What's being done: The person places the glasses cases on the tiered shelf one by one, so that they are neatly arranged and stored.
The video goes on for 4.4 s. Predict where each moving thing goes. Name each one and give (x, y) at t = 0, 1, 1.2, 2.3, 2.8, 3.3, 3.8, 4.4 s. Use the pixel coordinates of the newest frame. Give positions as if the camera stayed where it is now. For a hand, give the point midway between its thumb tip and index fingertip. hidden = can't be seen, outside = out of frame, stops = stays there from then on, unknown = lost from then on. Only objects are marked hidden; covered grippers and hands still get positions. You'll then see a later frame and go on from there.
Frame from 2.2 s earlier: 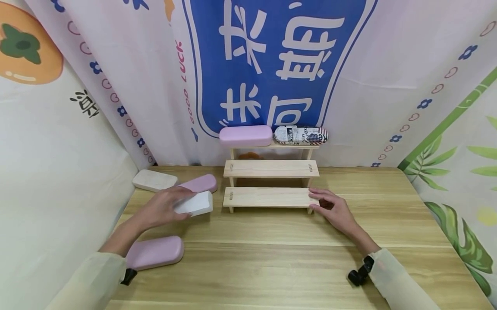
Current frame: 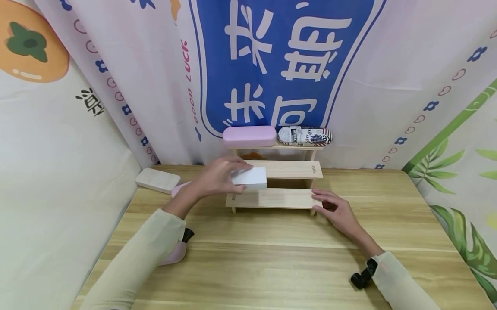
white rectangular glasses case: (246, 179) (269, 172) (273, 170) (297, 166) (304, 166) (308, 167) stops
left hand: (243, 178) (264, 171) (268, 170) (292, 165) (298, 165) (303, 166) stops

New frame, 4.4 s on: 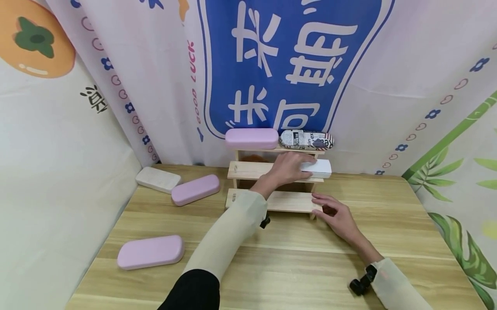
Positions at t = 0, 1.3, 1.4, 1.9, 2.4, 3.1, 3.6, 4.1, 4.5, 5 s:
left hand: (307, 167) (306, 168) (304, 168) (298, 172) (291, 179) (272, 191) (252, 197) (233, 207) (219, 212) (203, 219)

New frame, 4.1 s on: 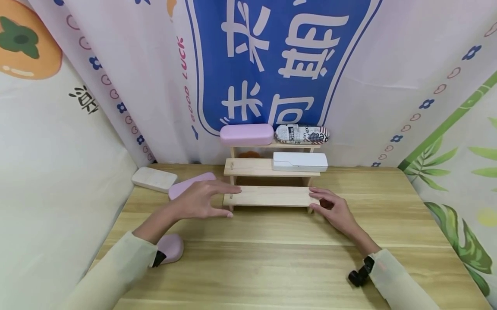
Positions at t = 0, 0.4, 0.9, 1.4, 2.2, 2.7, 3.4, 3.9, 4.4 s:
pink glasses case: (169, 248) (169, 248) (169, 248) (169, 248) (169, 248) (155, 249) (155, 249) (157, 247) (161, 238)
left hand: (230, 204) (216, 209) (201, 217) (185, 224) (165, 242) (160, 248) (157, 249) (158, 247) (162, 237)

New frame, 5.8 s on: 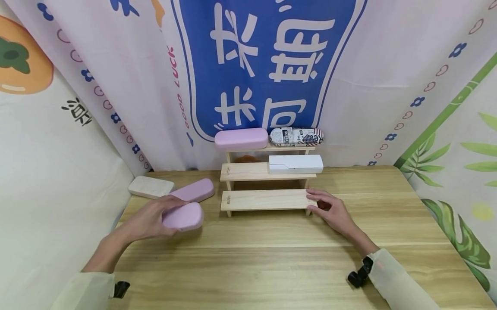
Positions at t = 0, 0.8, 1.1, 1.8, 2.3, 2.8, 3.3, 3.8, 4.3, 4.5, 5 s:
pink glasses case: (176, 218) (193, 202) (200, 197) (212, 186) (223, 180) (232, 175) (237, 170) (242, 169) stops
left hand: (177, 216) (193, 201) (199, 195) (211, 185) (222, 179) (230, 174) (236, 170) (241, 170) (242, 168) stops

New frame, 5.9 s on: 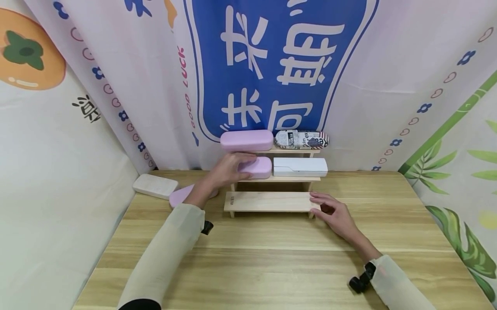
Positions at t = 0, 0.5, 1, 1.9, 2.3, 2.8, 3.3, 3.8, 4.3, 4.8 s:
left hand: (248, 168) (247, 169) (237, 170) (207, 175) (196, 179) (191, 185) (189, 190) (192, 192) stops

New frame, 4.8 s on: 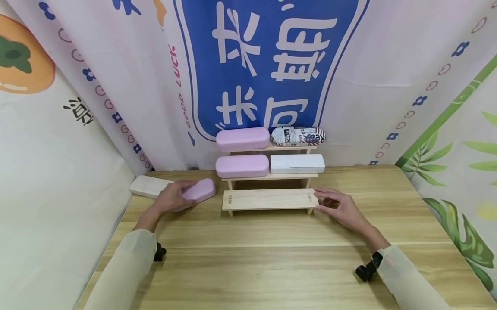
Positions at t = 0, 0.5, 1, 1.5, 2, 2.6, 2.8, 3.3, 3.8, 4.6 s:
pink glasses case: (193, 193) (192, 195) (188, 195) (188, 199) (190, 201) (199, 203) (204, 203) (216, 203) (226, 202) (246, 200)
left hand: (190, 191) (188, 193) (183, 195) (183, 200) (184, 202) (194, 203) (199, 203) (211, 203) (221, 203) (241, 200)

